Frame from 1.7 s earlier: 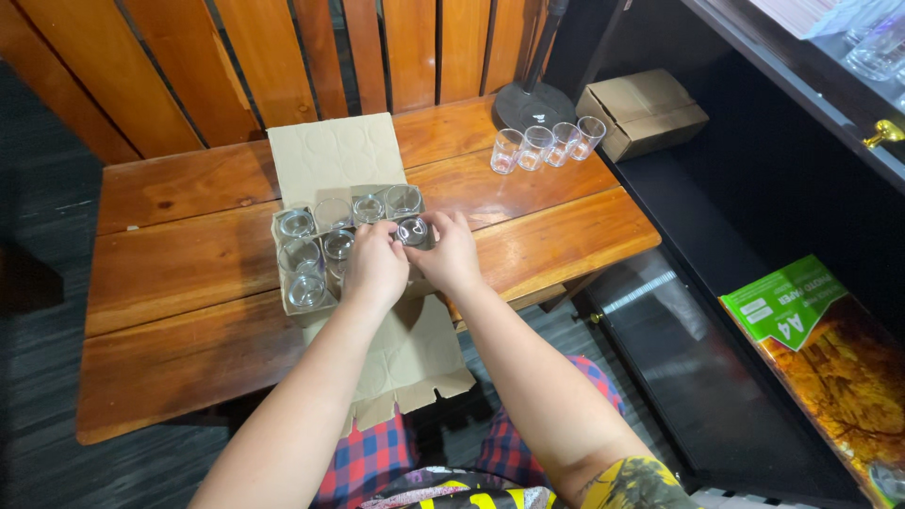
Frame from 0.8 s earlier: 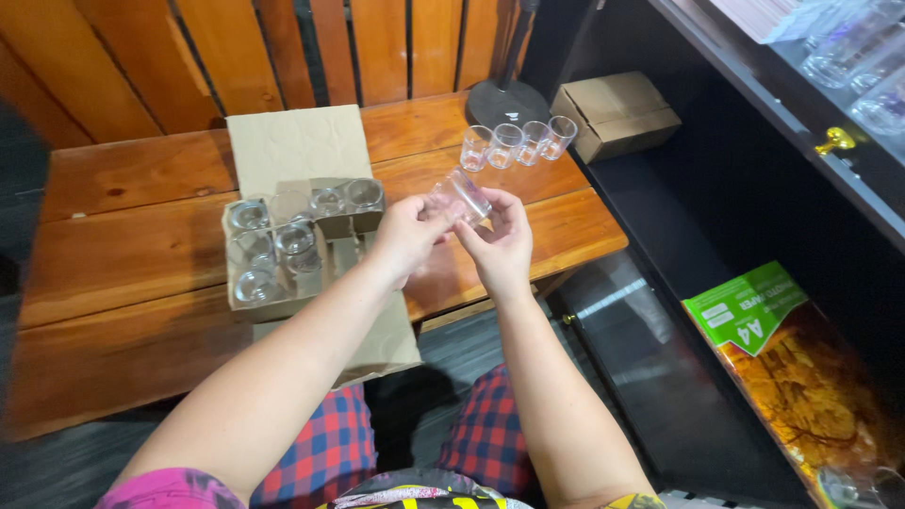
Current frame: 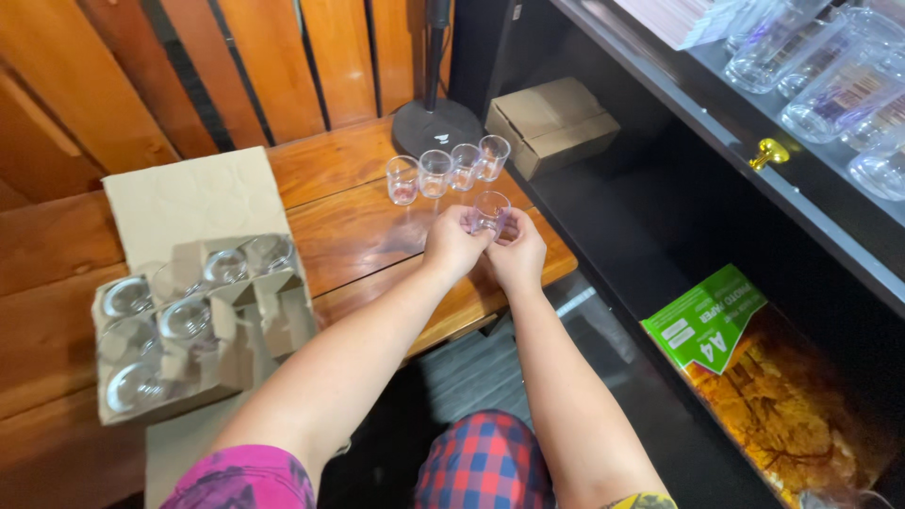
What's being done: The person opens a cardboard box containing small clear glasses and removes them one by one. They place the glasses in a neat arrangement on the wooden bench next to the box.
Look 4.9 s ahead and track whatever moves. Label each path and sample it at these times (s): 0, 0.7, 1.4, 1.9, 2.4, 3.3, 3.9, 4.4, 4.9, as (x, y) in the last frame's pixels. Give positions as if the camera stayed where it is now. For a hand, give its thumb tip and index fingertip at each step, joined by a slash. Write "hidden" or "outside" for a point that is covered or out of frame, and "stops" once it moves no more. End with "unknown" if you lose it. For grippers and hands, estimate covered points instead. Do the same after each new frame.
small clear glass: (489, 215) (505, 188) stops
small clear glass: (188, 324) (188, 324) (188, 324) (188, 324) (188, 324) (169, 330) (159, 320) (228, 293) (363, 248)
left hand: (488, 235)/(479, 217) (507, 205)/(494, 189) (512, 204)/(496, 190) (467, 257)/(466, 226) (271, 334)/(270, 294) (162, 356)/(152, 325) (144, 331)/(148, 313) (199, 286)/(241, 302) (361, 250)/(335, 230)
right hand: (479, 235)/(501, 209) (492, 200)/(513, 186) (494, 200)/(523, 183) (451, 243)/(463, 227) (266, 324)/(273, 297) (174, 359)/(195, 315) (129, 360)/(162, 308) (208, 309)/(247, 252) (348, 278)/(374, 234)

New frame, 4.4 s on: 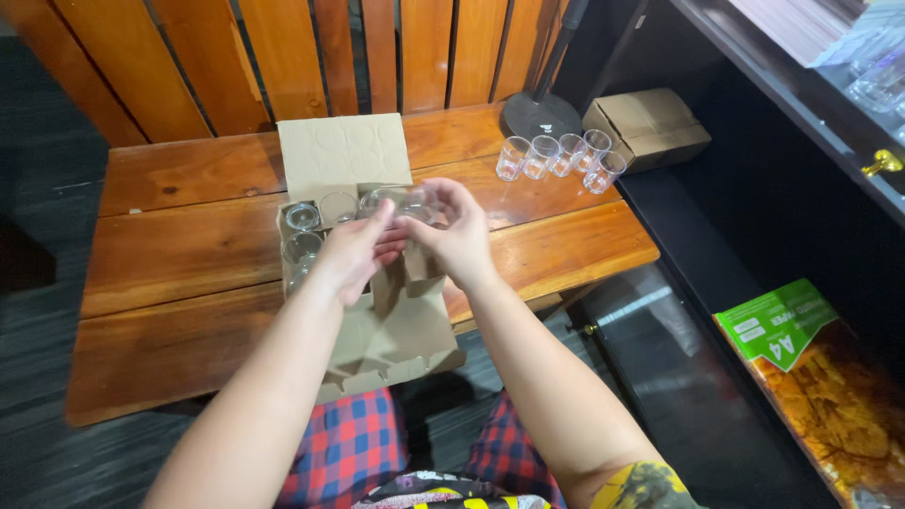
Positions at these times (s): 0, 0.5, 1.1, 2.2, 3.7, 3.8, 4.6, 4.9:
small clear glass: (412, 209) (505, 195) (558, 193) (568, 179) (576, 180) stops
left hand: (392, 200)/(406, 224) (504, 196)/(474, 181) (560, 209)/(551, 195) (571, 198)/(559, 185) (290, 290)/(283, 265) (284, 302)/(278, 276) (286, 307)/(281, 287) (292, 290)/(285, 271)
right hand: (394, 220)/(424, 181) (492, 217)/(517, 185) (557, 207)/(575, 188) (567, 192)/(590, 188) (337, 290)/(328, 268) (326, 293)/(316, 270) (312, 308)/(292, 282) (307, 303)/(299, 256)

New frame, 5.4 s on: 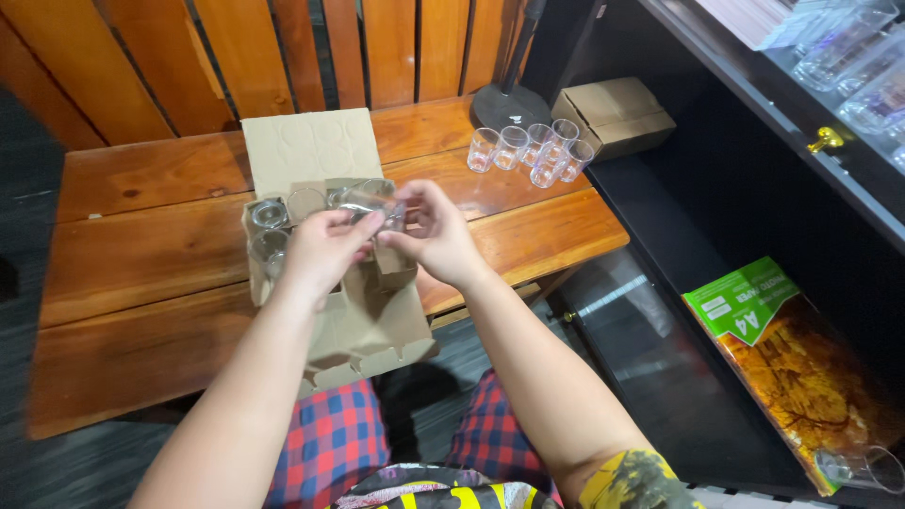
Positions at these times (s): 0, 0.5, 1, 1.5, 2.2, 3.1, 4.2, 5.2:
small clear glass: (375, 211) (472, 194) (511, 170) (516, 169) (524, 170) (517, 169) stops
left hand: (388, 207)/(353, 215) (476, 204)/(456, 176) (515, 198)/(498, 182) (520, 189)/(504, 170) (524, 190)/(508, 178) (400, 203)/(393, 186) (250, 281)/(242, 241) (255, 273)/(242, 228)
right hand: (378, 237)/(397, 193) (470, 205)/(489, 179) (509, 196)/(523, 179) (518, 184)/(530, 173) (522, 187)/(538, 177) (449, 192)/(453, 185) (273, 275)/(278, 236) (268, 272)/(275, 227)

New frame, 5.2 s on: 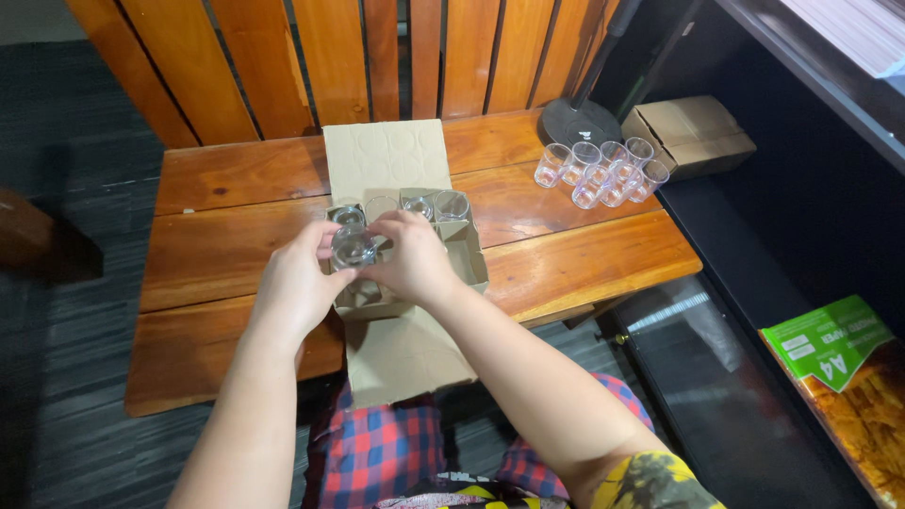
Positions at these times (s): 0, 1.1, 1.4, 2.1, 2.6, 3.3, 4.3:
small clear glass: (353, 249) (554, 193) (557, 187) stops
left hand: (351, 277)/(341, 233) (559, 213)/(549, 177) (565, 214)/(553, 181) (560, 204)/(546, 187) (565, 201)/(548, 193) (579, 217)/(556, 207) (330, 224)/(325, 210)
right hand: (360, 276)/(368, 233) (553, 209)/(576, 182) (558, 207)/(577, 181) (564, 205)/(576, 197) (565, 206)/(573, 205) (557, 212)/(566, 215) (447, 211)/(454, 197)

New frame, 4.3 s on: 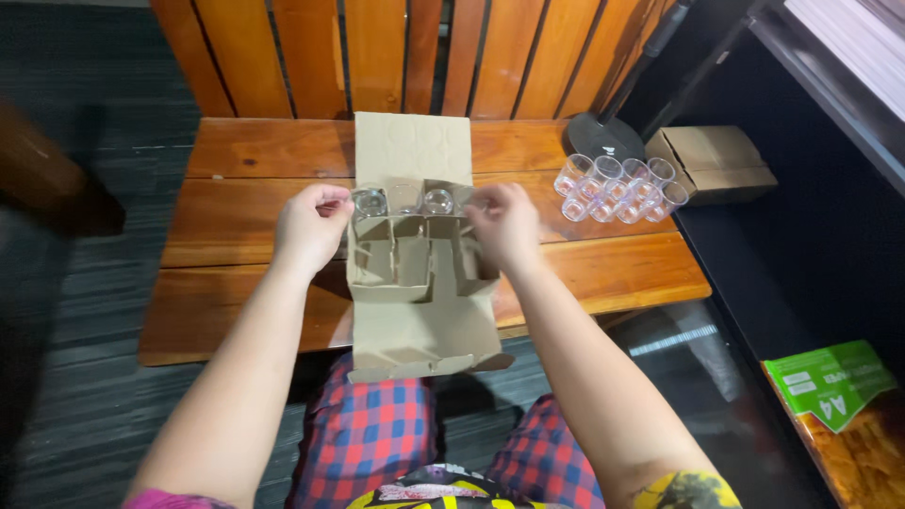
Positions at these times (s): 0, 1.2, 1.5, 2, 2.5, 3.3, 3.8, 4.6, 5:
small clear glass: (369, 202) (367, 200) (367, 202) (372, 197) (444, 193) (595, 216) (648, 239) (674, 228) (674, 226)
left hand: (352, 209)/(348, 195) (352, 210)/(357, 200) (352, 207)/(356, 198) (352, 195)/(358, 178) (429, 175)/(423, 194) (619, 237)/(589, 204) (652, 253)/(642, 236) (687, 242)/(667, 223) (687, 237)/(668, 224)
right hand: (467, 211)/(476, 198) (364, 218)/(381, 200) (358, 220)/(374, 200) (357, 209)/(379, 193) (435, 196)/(456, 179) (599, 240)/(623, 218) (642, 255)/(667, 234) (661, 234)/(686, 226) (658, 235)/(687, 225)

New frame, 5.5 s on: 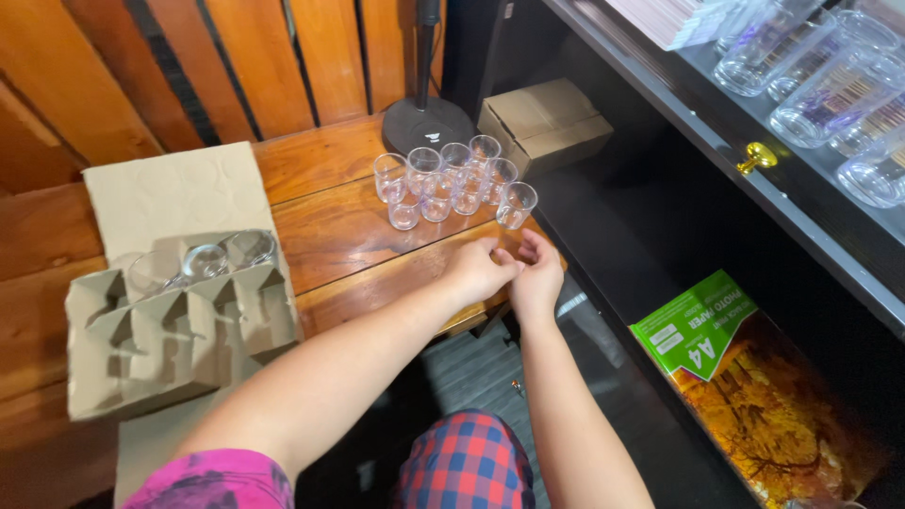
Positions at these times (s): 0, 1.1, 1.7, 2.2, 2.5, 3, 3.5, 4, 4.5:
small clear glass: (156, 271) (156, 271) (165, 274) (163, 274) (125, 256) (275, 247) (442, 256) (482, 235) (485, 226)
left hand: (508, 253)/(499, 244) (214, 337)/(198, 293) (155, 292)/(147, 256) (161, 302)/(159, 263) (132, 289)/(110, 238) (279, 281)/(264, 219) (444, 277)/(437, 239) (481, 248)/(464, 228) (481, 242)/(466, 222)
right hand: (498, 251)/(527, 232) (187, 318)/(191, 286) (200, 279)/(182, 250) (180, 300)/(166, 259) (152, 285)/(135, 238) (272, 282)/(281, 220) (436, 277)/(460, 239) (472, 249)/(496, 224) (474, 238)/(501, 223)

